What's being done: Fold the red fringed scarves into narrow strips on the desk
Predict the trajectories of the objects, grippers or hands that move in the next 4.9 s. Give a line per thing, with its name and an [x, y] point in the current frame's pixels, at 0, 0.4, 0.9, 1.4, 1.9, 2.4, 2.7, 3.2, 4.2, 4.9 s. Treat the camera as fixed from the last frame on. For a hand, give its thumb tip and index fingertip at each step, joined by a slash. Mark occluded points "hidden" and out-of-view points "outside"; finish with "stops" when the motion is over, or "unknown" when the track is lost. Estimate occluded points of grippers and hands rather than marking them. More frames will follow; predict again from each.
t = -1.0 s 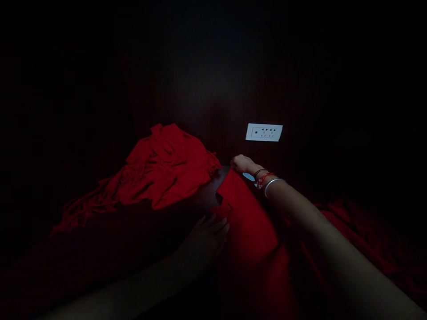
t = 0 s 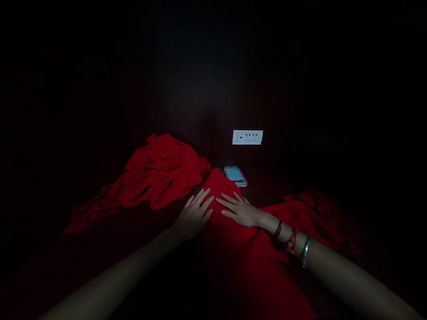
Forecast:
left hand: [212, 212]/[214, 200] [213, 213]/[211, 203] [214, 213]/[200, 196] [214, 218]/[215, 197] [211, 217]/[212, 195] [213, 218]/[216, 199] [210, 237]/[217, 214] [221, 251]/[225, 218] [210, 233]/[216, 215] [204, 242]/[204, 242]
right hand: [224, 209]/[219, 197] [238, 191]/[238, 186] [222, 201]/[220, 190] [237, 212]/[236, 205] [257, 203]/[257, 203] [249, 205]/[251, 206] [246, 215]/[240, 198] [281, 254]/[265, 229] unknown

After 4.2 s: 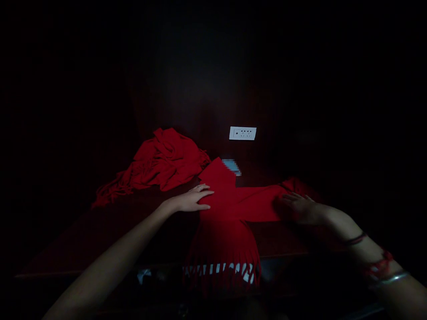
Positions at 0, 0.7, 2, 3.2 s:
left hand: [209, 207]/[214, 195] [205, 213]/[204, 213] unknown

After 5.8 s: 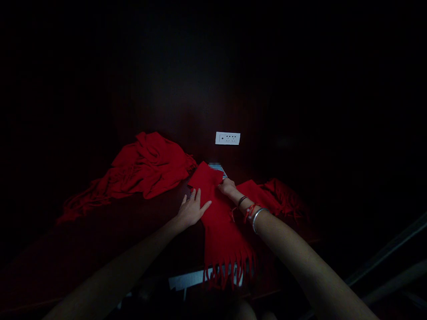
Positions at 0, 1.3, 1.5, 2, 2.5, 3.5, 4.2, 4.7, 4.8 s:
red fringed scarf: [220, 209] [283, 199] [282, 198] [242, 199] [224, 205] [232, 196] [229, 202] stops
left hand: [210, 203]/[199, 190] [264, 199]/[255, 190] [264, 198]/[259, 187] [219, 172]/[217, 168] [194, 209]/[185, 187] [198, 171]/[193, 162] [156, 201]/[147, 185] [228, 195]/[223, 184] [229, 198]/[224, 189]
right hand: [219, 188]/[221, 185] [289, 180]/[287, 179] [288, 181]/[287, 180] [254, 186]/[254, 185] [237, 188]/[237, 187] [243, 187]/[241, 186] [244, 186]/[244, 186] [244, 186]/[248, 178] [240, 187]/[244, 176]

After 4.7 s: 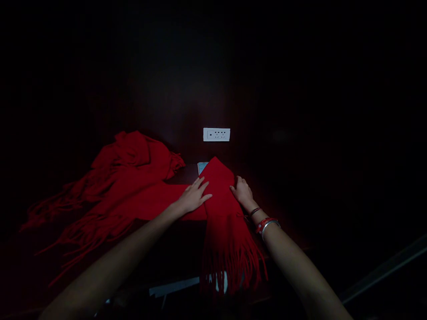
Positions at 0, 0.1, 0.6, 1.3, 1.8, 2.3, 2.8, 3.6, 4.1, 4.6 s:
left hand: [210, 197]/[207, 184] [212, 200]/[210, 189] [211, 199]/[210, 191] [215, 222]/[224, 204] [204, 220]/[210, 223] [203, 218]/[204, 222] [209, 220]/[216, 208] [211, 216]/[215, 202] [212, 217]/[212, 201] [240, 196]/[243, 191]
right hand: [231, 186]/[236, 177] [225, 188]/[231, 176] [226, 202]/[230, 187] [246, 222]/[240, 206] [242, 220]/[234, 206] [250, 220]/[239, 208] [238, 222]/[232, 209] [237, 211]/[234, 199] [236, 207]/[232, 202] [249, 215]/[243, 217]

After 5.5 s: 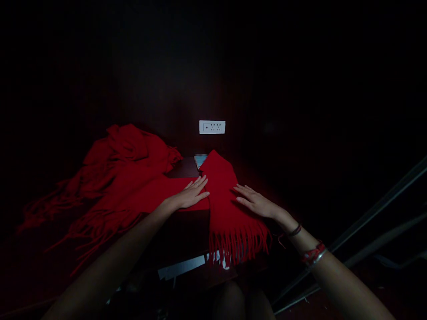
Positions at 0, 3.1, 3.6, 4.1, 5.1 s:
red fringed scarf: [215, 196] [220, 191] [223, 190] [222, 191] [223, 194]
left hand: [208, 193]/[208, 179] [182, 186]/[182, 177] [187, 194]/[188, 179] [186, 196]/[190, 186] [208, 207]/[216, 198]

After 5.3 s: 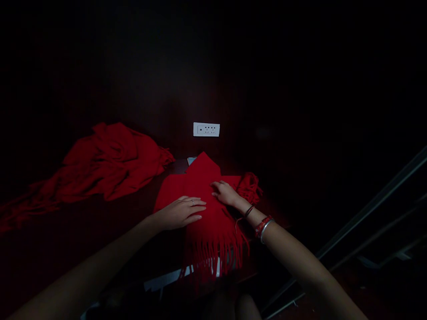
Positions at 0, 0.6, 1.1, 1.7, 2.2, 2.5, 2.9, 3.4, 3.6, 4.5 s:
left hand: [202, 217]/[209, 210] [191, 212]/[199, 208] [190, 216]/[199, 195] [185, 197]/[192, 189] [177, 184]/[179, 175] [186, 179]/[188, 173] [176, 186]/[177, 184] [174, 183]/[172, 185] [175, 183]/[175, 182] [188, 209]/[192, 191]
right hand: [214, 193]/[210, 185] [224, 187]/[223, 183] [257, 158]/[254, 157] [219, 178]/[218, 178] [217, 169]/[215, 171] [229, 170]/[229, 172] [217, 178]/[217, 178] [220, 179]/[221, 176] [219, 174]/[223, 174] [217, 173]/[218, 171]

